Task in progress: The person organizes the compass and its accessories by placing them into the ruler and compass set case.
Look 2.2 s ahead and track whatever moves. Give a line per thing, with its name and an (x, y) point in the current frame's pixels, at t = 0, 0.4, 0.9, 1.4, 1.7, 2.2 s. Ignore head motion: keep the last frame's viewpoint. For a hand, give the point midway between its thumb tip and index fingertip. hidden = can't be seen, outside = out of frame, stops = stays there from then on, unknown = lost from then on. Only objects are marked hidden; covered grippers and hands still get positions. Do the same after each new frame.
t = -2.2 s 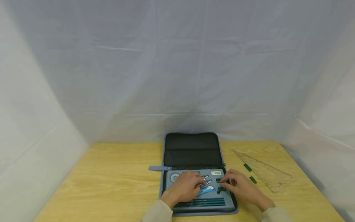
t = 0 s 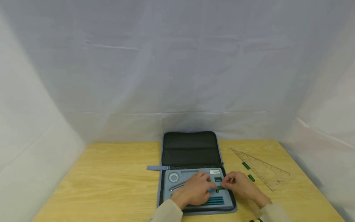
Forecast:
left hand: (207, 187) (208, 187) (207, 187) (203, 180) (201, 177) (201, 175)
right hand: (216, 182) (215, 183) (214, 185) (227, 174) (236, 171) (243, 169)

